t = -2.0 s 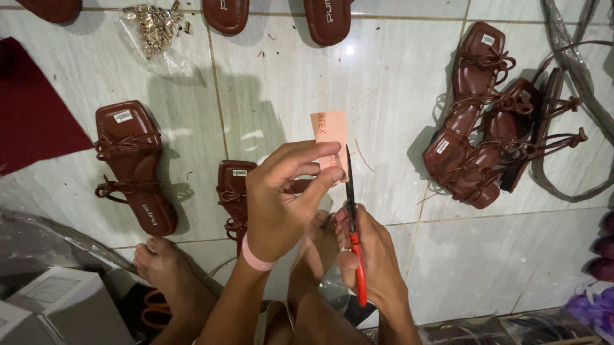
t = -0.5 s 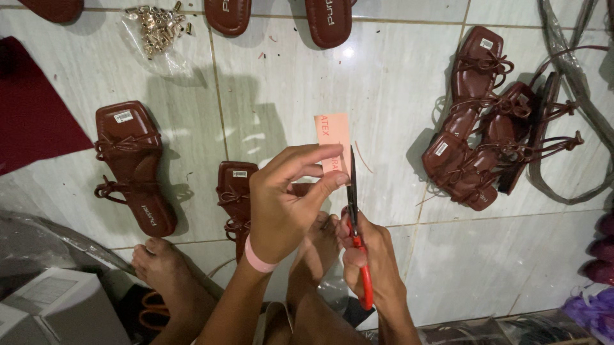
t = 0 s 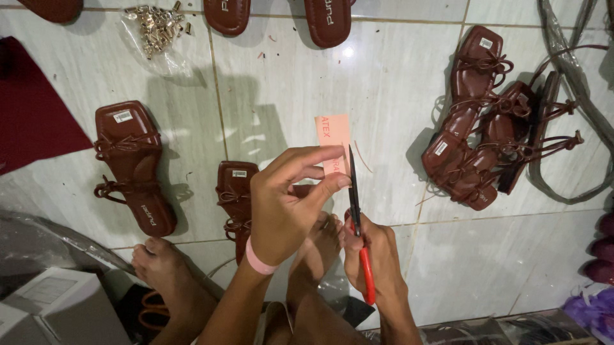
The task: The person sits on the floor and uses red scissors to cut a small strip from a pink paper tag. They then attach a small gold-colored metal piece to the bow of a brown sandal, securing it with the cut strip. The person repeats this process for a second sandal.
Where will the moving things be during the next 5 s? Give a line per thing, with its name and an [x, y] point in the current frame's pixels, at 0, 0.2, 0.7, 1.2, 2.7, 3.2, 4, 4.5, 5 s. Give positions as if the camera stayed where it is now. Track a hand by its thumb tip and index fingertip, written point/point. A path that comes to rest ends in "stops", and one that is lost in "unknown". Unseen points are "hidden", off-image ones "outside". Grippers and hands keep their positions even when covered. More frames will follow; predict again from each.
red-handled scissors: [358, 233] [357, 231] [354, 229] [354, 228] [342, 207] [340, 204] [391, 211] [379, 209] [365, 208]
pink paper tag: [334, 149] [334, 149] [335, 150] [339, 164] [328, 169] [309, 160] [258, 105] stops
left hand: [345, 182]/[337, 153] [347, 181]/[339, 150] [345, 180]/[338, 151] [338, 167]/[339, 144] [328, 167]/[329, 152] [307, 160]/[309, 146] [325, 167]/[329, 158] [342, 160]/[342, 146] [334, 165]/[342, 156]
right hand: [348, 227]/[347, 232] [346, 225]/[346, 229] [343, 226]/[342, 236] [346, 225]/[343, 228] [338, 205]/[335, 222] [343, 203]/[332, 226] [408, 210]/[376, 226] [393, 211]/[362, 225] [372, 213]/[348, 222]

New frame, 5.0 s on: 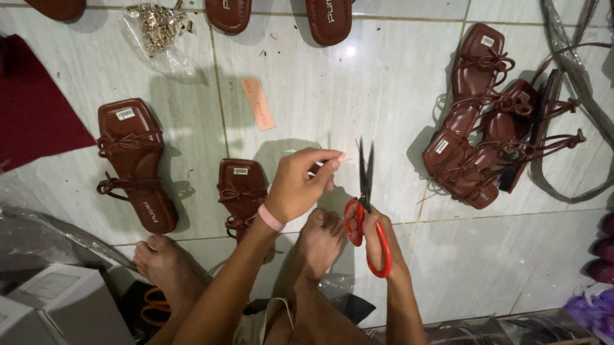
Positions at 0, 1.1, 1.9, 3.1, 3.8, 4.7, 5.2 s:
red-handled scissors: [366, 207] [349, 211] [347, 212] [347, 210] [345, 212] [372, 195] [368, 191]
thin pink paper strip: [341, 158] [330, 173] [327, 171] [328, 172] [327, 172] [337, 189] [336, 184]
left hand: [335, 164]/[343, 155] [324, 176]/[328, 172] [324, 172]/[327, 170] [330, 172]/[324, 164] [330, 172]/[324, 166] [334, 193]/[334, 178] [330, 184]/[332, 184]
right hand: [373, 212]/[348, 221] [348, 209]/[344, 218] [350, 211]/[342, 224] [347, 213]/[339, 228] [346, 213]/[338, 229] [343, 193]/[352, 195] [357, 193]/[353, 199]

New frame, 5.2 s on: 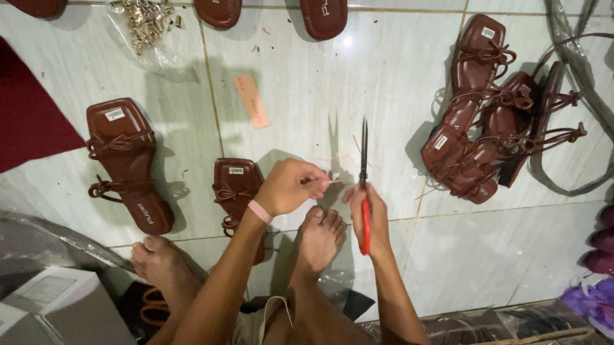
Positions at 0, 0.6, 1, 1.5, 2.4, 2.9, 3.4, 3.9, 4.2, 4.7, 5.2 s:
red-handled scissors: [364, 189] [343, 211] stops
thin pink paper strip: [331, 182] [323, 175] stops
left hand: [325, 183]/[327, 183] [322, 175]/[324, 177] [323, 175]/[325, 178] [323, 176]/[326, 175] [323, 173]/[323, 174] [323, 174]/[322, 176] [317, 170]/[317, 159] [322, 171]/[315, 155] [323, 174]/[316, 158] stops
right hand: [353, 191]/[348, 197] [342, 215]/[337, 216] [339, 218]/[336, 218] [338, 217]/[335, 217] [339, 217]/[332, 222] [337, 216]/[334, 222] [343, 211]/[334, 223] [339, 216]/[333, 220] [338, 216]/[333, 221] [337, 215]/[334, 222] [341, 211]/[336, 222]

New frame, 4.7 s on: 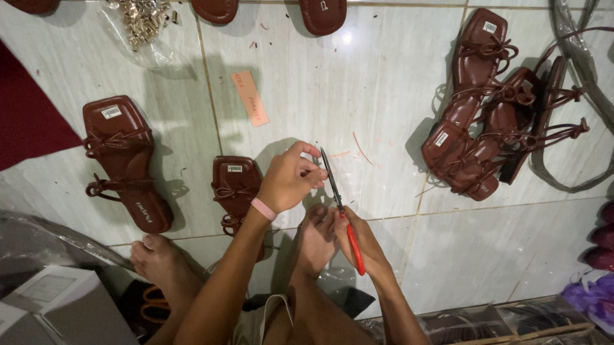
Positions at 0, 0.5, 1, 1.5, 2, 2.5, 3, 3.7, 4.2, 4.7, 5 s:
red-handled scissors: [342, 212] [345, 209] [344, 212] [342, 212] [340, 210] [360, 183] [400, 197] [378, 200] [363, 188] [388, 183] [387, 184]
thin pink paper strip: [322, 172] [323, 172] [326, 169] [325, 171] [323, 169] [308, 148] hidden hidden hidden hidden hidden
thin pink paper strip: [340, 152] [340, 152] [340, 152] [340, 152] [340, 152] [340, 152] [340, 152] [340, 152] [339, 166] [339, 201] [342, 186]
left hand: [324, 172]/[317, 158] [322, 172]/[320, 159] [325, 168]/[318, 154] [325, 172]/[319, 157] [322, 169]/[316, 156] [304, 147]/[309, 142] [319, 144]/[316, 133] [324, 158]/[328, 149] [333, 168]/[338, 159] [335, 202]/[350, 187] [334, 191]/[343, 181]
right hand: [338, 214]/[335, 221] [342, 211]/[337, 221] [349, 212]/[336, 226] [340, 215]/[333, 223] [336, 212]/[329, 216] [360, 186]/[343, 195] [412, 196]/[386, 215] [387, 199]/[362, 213] [352, 192]/[346, 199] [357, 179]/[370, 190] [361, 179]/[361, 187]

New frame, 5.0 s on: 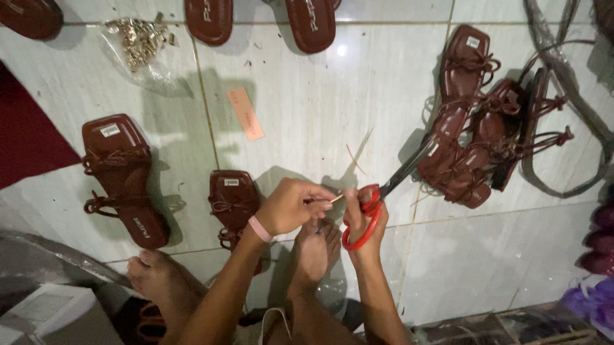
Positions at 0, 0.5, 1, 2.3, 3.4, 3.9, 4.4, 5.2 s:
red-handled scissors: [378, 196] [348, 229] [345, 232] stops
thin pink paper strip: [335, 199] [323, 186] [324, 198] [323, 200] [321, 194] stops
left hand: [326, 204]/[336, 195] [312, 193]/[316, 188] [312, 202]/[318, 201] [311, 203]/[316, 201] [311, 197]/[315, 197] stops
right hand: [353, 192]/[353, 200] [354, 231]/[332, 230] [346, 236]/[337, 242] [344, 236]/[336, 246] [354, 235]/[336, 243] [349, 235]/[341, 252] [346, 234]/[340, 251] [349, 236]/[334, 242]

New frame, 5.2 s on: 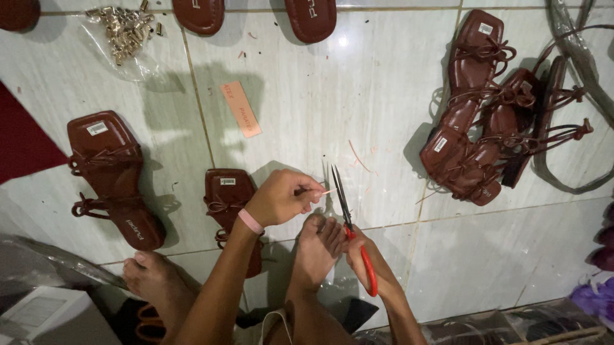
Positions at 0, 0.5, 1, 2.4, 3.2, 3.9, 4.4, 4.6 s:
left hand: [318, 194]/[323, 193] [314, 199]/[326, 194] [322, 197]/[326, 197] [325, 193]/[314, 180] [326, 192]/[318, 180] [330, 193]/[325, 180] stops

